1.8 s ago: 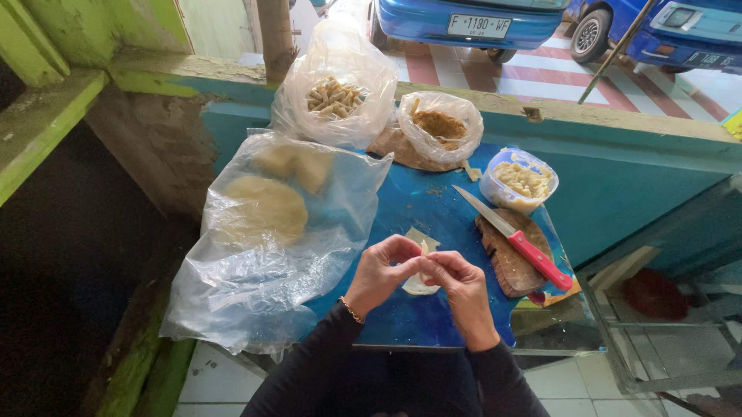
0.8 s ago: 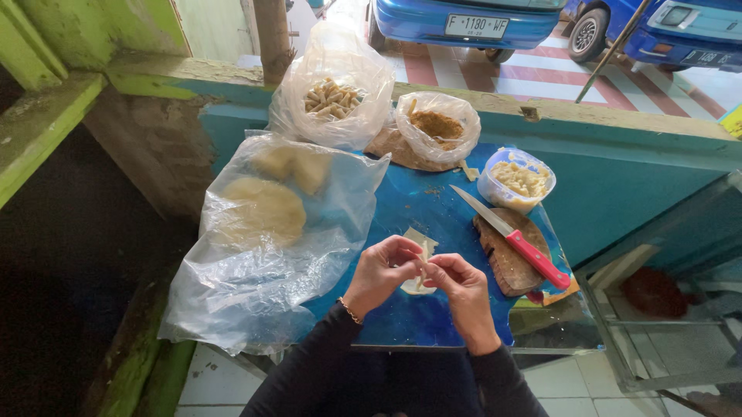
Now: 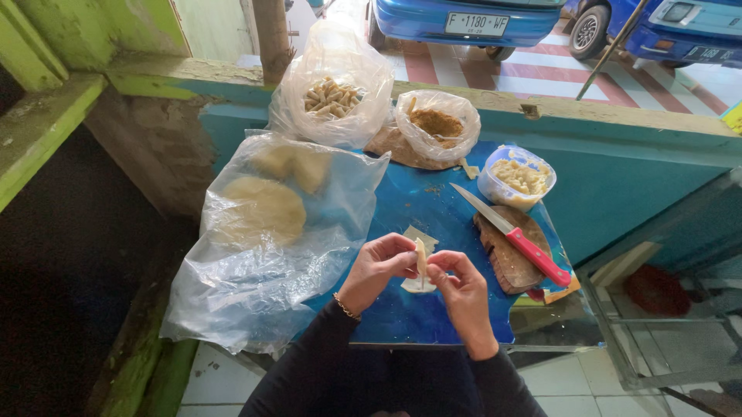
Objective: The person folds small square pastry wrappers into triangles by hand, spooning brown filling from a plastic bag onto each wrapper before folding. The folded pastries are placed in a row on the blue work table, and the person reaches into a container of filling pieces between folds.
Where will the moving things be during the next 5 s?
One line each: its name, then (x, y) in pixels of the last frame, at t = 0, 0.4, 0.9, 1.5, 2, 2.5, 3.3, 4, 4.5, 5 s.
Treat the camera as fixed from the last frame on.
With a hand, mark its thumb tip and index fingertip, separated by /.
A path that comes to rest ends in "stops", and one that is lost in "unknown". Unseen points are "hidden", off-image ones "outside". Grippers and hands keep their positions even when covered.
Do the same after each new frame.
small square pastry wrapper: (422, 262) (428, 267) (427, 272) (427, 273) (426, 275) (425, 276) (425, 272) (429, 265) (443, 256) (464, 265)
small square pastry wrapper: (420, 259) (426, 266) (425, 271) (424, 272) (424, 274) (423, 275) (423, 271) (423, 262) stops
left hand: (411, 254)/(416, 251) (419, 264)/(424, 264) (422, 265)/(423, 266) (422, 262)/(424, 268) (424, 270)/(422, 266) (424, 269)/(420, 265) (421, 268)/(419, 264) (417, 258)/(411, 252) (404, 251)/(399, 246) (398, 247)/(394, 242)
right hand: (429, 269)/(431, 257) (432, 268)/(434, 266) (429, 272)/(433, 264) (431, 272)/(430, 267) (432, 272)/(428, 267) (433, 271)/(428, 267) (436, 266)/(429, 263) (441, 259)/(434, 255) (470, 259)/(468, 257) (494, 267)/(491, 263)

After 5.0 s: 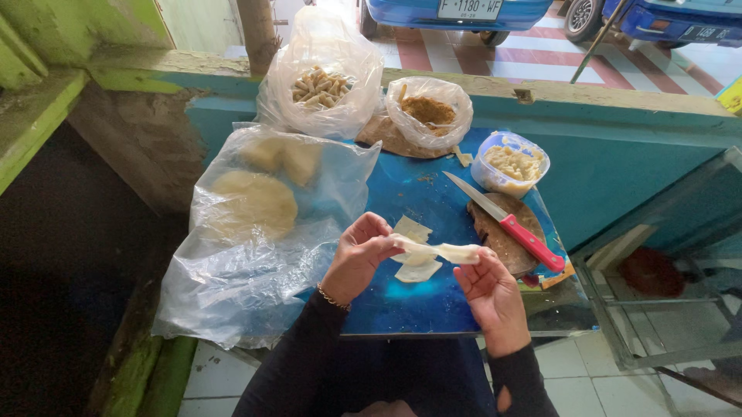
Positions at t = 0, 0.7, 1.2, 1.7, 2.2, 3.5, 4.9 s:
small square pastry wrapper: (458, 254) (430, 282) (413, 292) (422, 288) stops
small square pastry wrapper: (413, 248) (392, 244) (393, 246) (413, 272) (425, 289) (427, 316) (425, 299)
left hand: (389, 238)/(386, 232) (380, 232)/(376, 226) (382, 233)/(377, 227) (398, 265)/(394, 253) (403, 285)/(405, 272) (406, 330)/(406, 317) (418, 310)/(404, 317)
right hand: (487, 254)/(485, 251) (427, 280)/(436, 278) (396, 304)/(412, 282) (439, 280)/(435, 267) (442, 278)/(436, 278) (452, 310)/(449, 297) (427, 288)/(430, 276)

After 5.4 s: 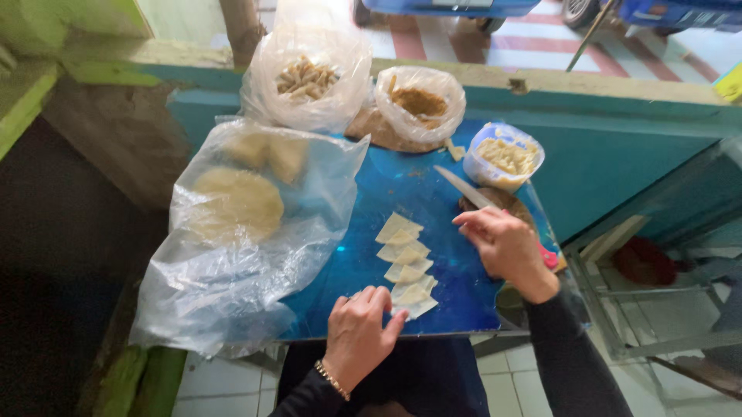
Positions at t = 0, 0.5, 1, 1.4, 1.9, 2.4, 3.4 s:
left hand: (405, 314)/(385, 313) (392, 310)/(377, 317) (389, 310)/(376, 316) (391, 312)/(378, 316) (391, 313)/(378, 317) (392, 312)/(379, 315) (405, 324)/(404, 303)
right hand: (464, 231)/(459, 221) (494, 151)/(487, 137) (517, 195)/(518, 177) (512, 187)/(514, 179) (521, 186)/(520, 178) (540, 184)/(526, 175) (469, 269)/(432, 256)

